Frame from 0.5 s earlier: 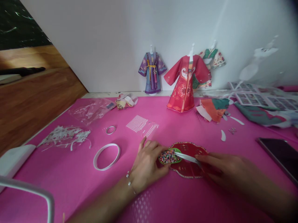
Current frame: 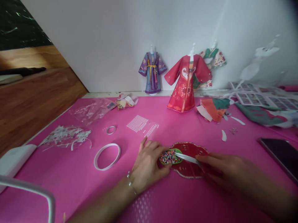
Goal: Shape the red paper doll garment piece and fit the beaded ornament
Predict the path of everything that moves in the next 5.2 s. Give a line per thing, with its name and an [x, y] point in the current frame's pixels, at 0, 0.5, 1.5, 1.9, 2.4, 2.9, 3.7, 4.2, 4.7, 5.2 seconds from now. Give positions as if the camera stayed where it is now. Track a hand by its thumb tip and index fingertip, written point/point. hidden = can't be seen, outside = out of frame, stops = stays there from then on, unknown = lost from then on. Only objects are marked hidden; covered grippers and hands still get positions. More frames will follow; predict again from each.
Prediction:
red-handled scissors: [198, 162] [199, 167] [202, 177] [202, 178] [202, 178] [203, 178] [203, 178] [203, 178] [201, 167] [199, 158]
small green tray of colorful beads: [171, 157] [171, 156] [161, 146] [162, 146] [162, 146] [162, 146] [164, 144] [164, 144] [164, 144] [161, 146]
left hand: [169, 165]/[172, 152] [169, 165]/[172, 152] [161, 150]/[160, 142] [161, 151]/[161, 143] [161, 152]/[160, 141] [162, 153]/[163, 145] [169, 175]/[177, 174] [170, 175]/[176, 175] [169, 174]/[176, 174] [160, 152]/[163, 144]

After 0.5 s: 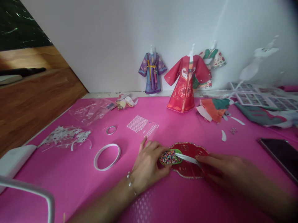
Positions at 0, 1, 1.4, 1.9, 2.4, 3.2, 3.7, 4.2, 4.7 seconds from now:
red-handled scissors: [199, 167] [202, 177] [202, 178] [203, 178] [203, 178] [203, 178] [203, 178] [201, 168] [199, 158]
small green tray of colorful beads: [171, 157] [161, 146] [162, 146] [162, 147] [162, 147] [164, 145] [164, 145] [164, 145] [161, 146]
left hand: [169, 165]/[172, 152] [161, 151]/[160, 142] [161, 152]/[161, 143] [161, 152]/[160, 141] [162, 154]/[163, 145] [169, 175]/[177, 174] [170, 175]/[176, 175] [169, 174]/[176, 174] [160, 153]/[163, 145]

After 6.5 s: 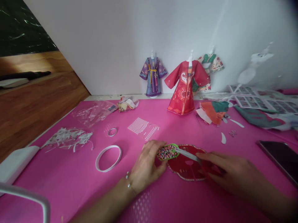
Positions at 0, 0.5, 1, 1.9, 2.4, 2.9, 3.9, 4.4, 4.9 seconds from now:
right hand: [207, 166]/[197, 156] [208, 167]/[196, 157] [207, 167]/[196, 157] [208, 168]/[194, 160] stops

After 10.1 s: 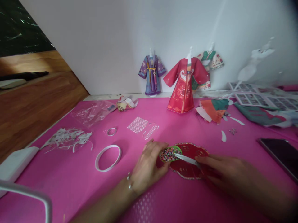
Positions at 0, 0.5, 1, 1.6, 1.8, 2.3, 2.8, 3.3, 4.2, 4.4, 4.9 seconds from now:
red-handled scissors: hidden [200, 169] [204, 178] [205, 180] [205, 180] [205, 180] [205, 180] [207, 148] [209, 141] stops
small green tray of colorful beads: [170, 154] [163, 146] [166, 143] stops
left hand: [168, 161]/[170, 147] [160, 151]/[161, 140] [167, 159]/[170, 159] [174, 169]/[176, 174] [174, 168]/[176, 174] [175, 169]/[176, 174] [175, 169]/[176, 174] [174, 174]/[180, 172] [167, 158]/[170, 163] [164, 154]/[167, 160] [163, 151]/[164, 158]

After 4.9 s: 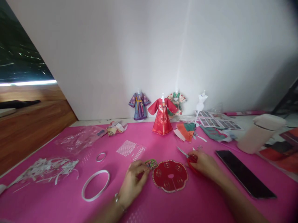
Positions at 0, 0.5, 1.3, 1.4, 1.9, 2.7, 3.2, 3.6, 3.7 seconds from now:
left hand: [149, 169]/[151, 176] [149, 171]/[150, 178] [150, 172]/[152, 173] [150, 172]/[152, 173] [153, 171]/[154, 174] [156, 169]/[157, 168] [157, 165]/[156, 166] [156, 163]/[153, 164] [157, 163]/[153, 165]
right hand: [189, 161]/[188, 156] [192, 161]/[189, 156] [190, 159]/[187, 155] [190, 158]/[187, 155] [183, 153]/[183, 148] [253, 175]/[252, 172] [251, 177]/[251, 174] stops

